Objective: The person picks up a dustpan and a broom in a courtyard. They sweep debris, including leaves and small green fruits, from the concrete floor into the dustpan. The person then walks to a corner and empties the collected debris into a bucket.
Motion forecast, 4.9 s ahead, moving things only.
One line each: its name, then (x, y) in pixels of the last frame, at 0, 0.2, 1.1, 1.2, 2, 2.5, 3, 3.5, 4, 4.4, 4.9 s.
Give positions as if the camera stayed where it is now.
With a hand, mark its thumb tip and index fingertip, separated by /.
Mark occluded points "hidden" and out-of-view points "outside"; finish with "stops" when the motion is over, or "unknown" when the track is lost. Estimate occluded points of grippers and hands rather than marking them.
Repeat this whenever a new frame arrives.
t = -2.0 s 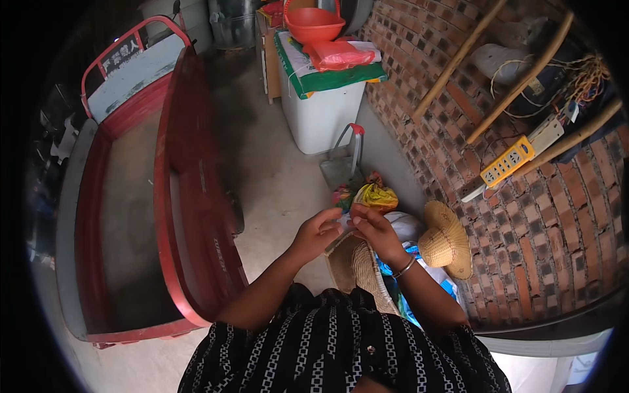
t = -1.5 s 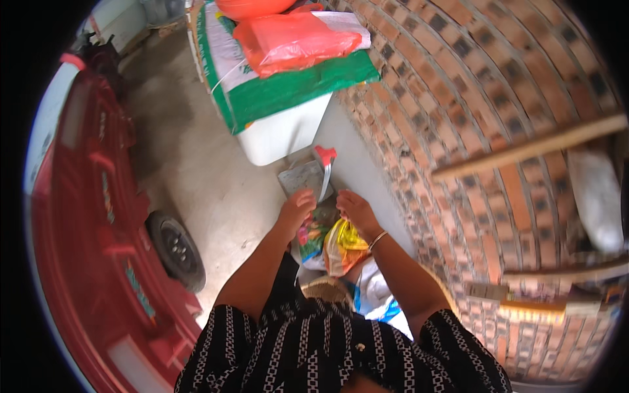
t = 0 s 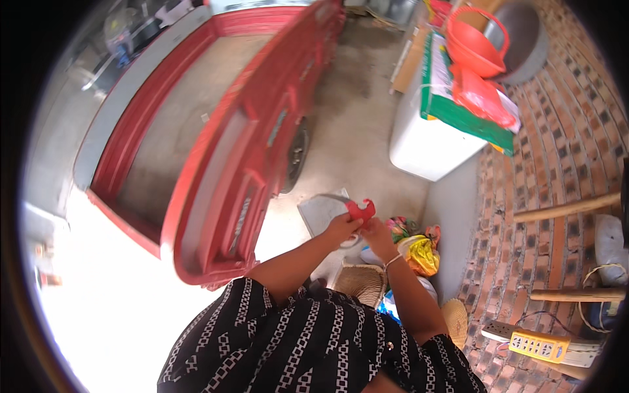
metal dustpan with red-wrapped handle: (325, 212) (308, 257) (257, 351) (242, 358) outside outside outside outside hidden hidden hidden
left hand: (361, 222)/(362, 221) (326, 273)/(328, 270) (197, 385)/(196, 383) outside outside unknown
right hand: (360, 230)/(366, 225) (323, 283)/(329, 276) (201, 383)/(202, 378) outside/(191, 390) outside unknown

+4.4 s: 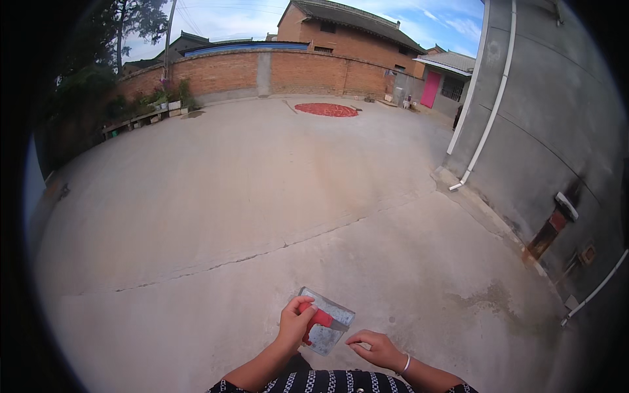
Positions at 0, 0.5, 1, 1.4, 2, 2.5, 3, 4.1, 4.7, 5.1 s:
metal dustpan with red-wrapped handle: (324, 323) (342, 195) (344, 144) (348, 127) (354, 111) (362, 103) (367, 99) (381, 96) stops
left hand: (314, 307)/(313, 301) (347, 184)/(347, 184) (342, 136)/(343, 136) (350, 125)/(351, 126) (355, 108)/(356, 108) (359, 102)/(359, 102) (364, 98)/(364, 99) (380, 96)/(380, 96) stops
right hand: (353, 348)/(349, 342) (357, 199)/(356, 193) (352, 145)/(351, 142) (356, 130)/(356, 128) (360, 113)/(360, 112) (363, 104)/(363, 103) (368, 100)/(368, 99) (382, 97)/(382, 96) stops

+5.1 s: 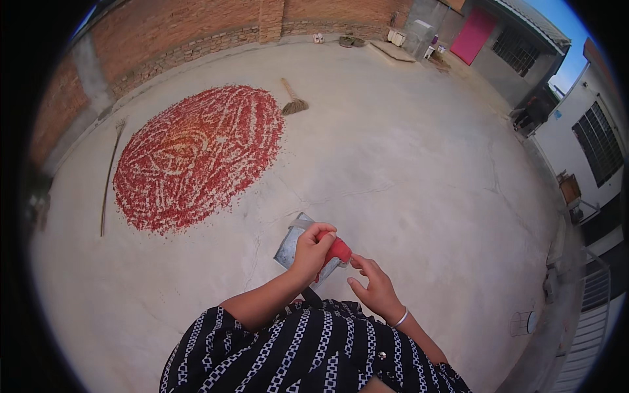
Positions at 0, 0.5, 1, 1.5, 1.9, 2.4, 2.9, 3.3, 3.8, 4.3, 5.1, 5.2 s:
metal dustpan with red-wrapped handle: (325, 259) (340, 159) (319, 106) (331, 79) (328, 70) (309, 72) (311, 83) (323, 93) stops
straw broom: (292, 97) (292, 97) (292, 97) (292, 97) (292, 97) (292, 97) (292, 97) (292, 97) (292, 97) (289, 96) (296, 63) (300, 61)
left hand: (331, 235)/(333, 233) (342, 97)/(343, 97) (345, 55)/(345, 54) (335, 39)/(335, 38) (327, 33)/(326, 33) (322, 37)/(317, 41) (322, 45)/(320, 50) (328, 56)/(329, 61) (306, 45)/(305, 49) (288, 77)/(289, 80) (299, 50)/(298, 53) (303, 49)/(302, 52)
right hand: (352, 280)/(354, 257) (363, 115)/(361, 104) (359, 61)/(357, 56) (351, 41)/(348, 38) (337, 30)/(334, 30) (324, 35)/(320, 36) (319, 39)/(317, 41) (318, 43)/(317, 46) (302, 45)/(301, 47) (286, 74)/(283, 76) (300, 43)/(299, 46) (303, 42)/(301, 45)

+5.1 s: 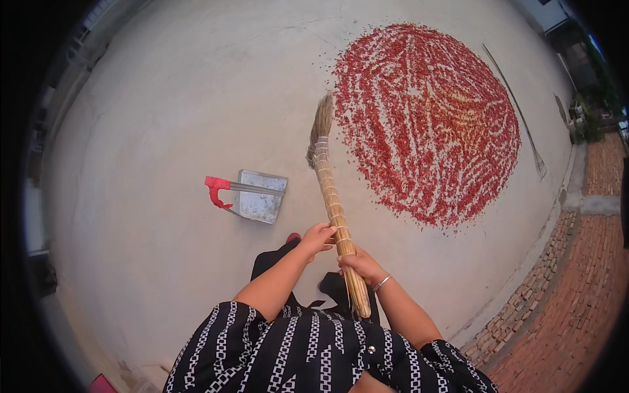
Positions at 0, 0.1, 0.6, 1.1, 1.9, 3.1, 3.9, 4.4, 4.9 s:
metal dustpan with red-wrapped handle: (255, 196) (255, 196) (250, 197) (235, 216) (233, 63) outside outside outside outside
straw broom: (329, 192) (320, 191) (243, 168) (196, 165) (300, 8) outside outside outside outside
left hand: (334, 233)/(335, 233) (321, 230)/(321, 228) (215, 198)/(206, 199) (184, 208)/(189, 214) outside/(212, 2) outside outside outside outside
right hand: (339, 259)/(341, 253) (331, 260)/(334, 253) (226, 211)/(235, 212) (185, 168)/(191, 172) outside outside outside outside outside

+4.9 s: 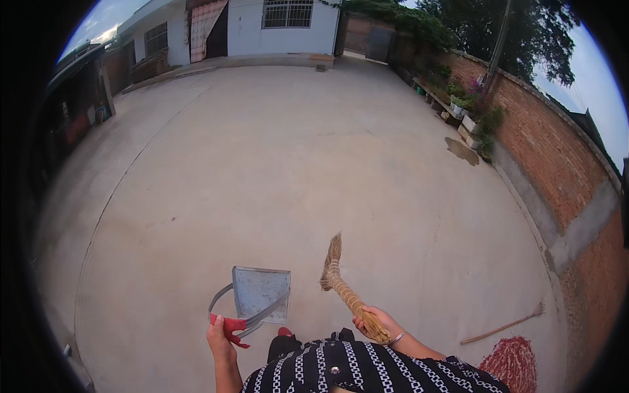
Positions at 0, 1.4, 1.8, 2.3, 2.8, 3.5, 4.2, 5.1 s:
metal dustpan with red-wrapped handle: (258, 297) (245, 90) (257, 75) (260, 68) (273, 63) (274, 60) (270, 57) (267, 60)
straw broom: (345, 291) (276, 93) (280, 84) (281, 71) (289, 69) (286, 62) (271, 54) (268, 52)
left hand: (218, 316)/(225, 319) (236, 89)/(237, 91) (245, 74)/(247, 76) (254, 67)/(255, 69) (265, 60)/(265, 62) stops
right hand: (364, 309)/(354, 316) (282, 94)/(278, 97) (284, 84)/(281, 86) (286, 70)/(284, 72) (292, 69)/(289, 70) (288, 61)/(286, 63) (274, 54)/(273, 57) (272, 54)/(270, 57)

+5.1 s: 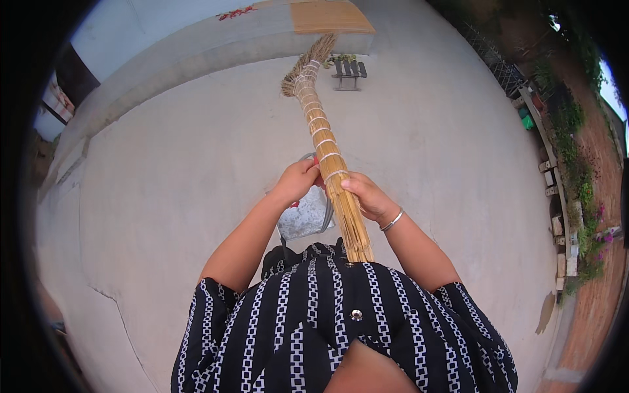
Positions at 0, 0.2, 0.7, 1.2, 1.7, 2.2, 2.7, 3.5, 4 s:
metal dustpan with red-wrapped handle: (306, 210) (314, 199) (310, 113) (316, 60) (289, 24) (264, 29) (252, 34) (274, 47) (298, 42)
straw broom: (321, 138) (325, 111) (327, 58) (340, 25) (304, 8) (275, 2) (277, 24) (313, 33) (351, 43)
left hand: (322, 169)/(324, 172) (308, 196)/(312, 181) (242, 103)/(250, 104) outside (279, 19)/(282, 23) (265, 30)/(264, 35) (244, 35)/(243, 41) (265, 44)/(264, 49) (289, 40)/(288, 44)
right hand: (343, 180)/(328, 182) (348, 165)/(333, 166) (348, 87)/(340, 96) (353, 38)/(346, 46) (308, 12)/(304, 18) (284, 5)/(276, 11) (278, 30)/(277, 34) (303, 40)/(311, 45) (345, 46)/(349, 50)

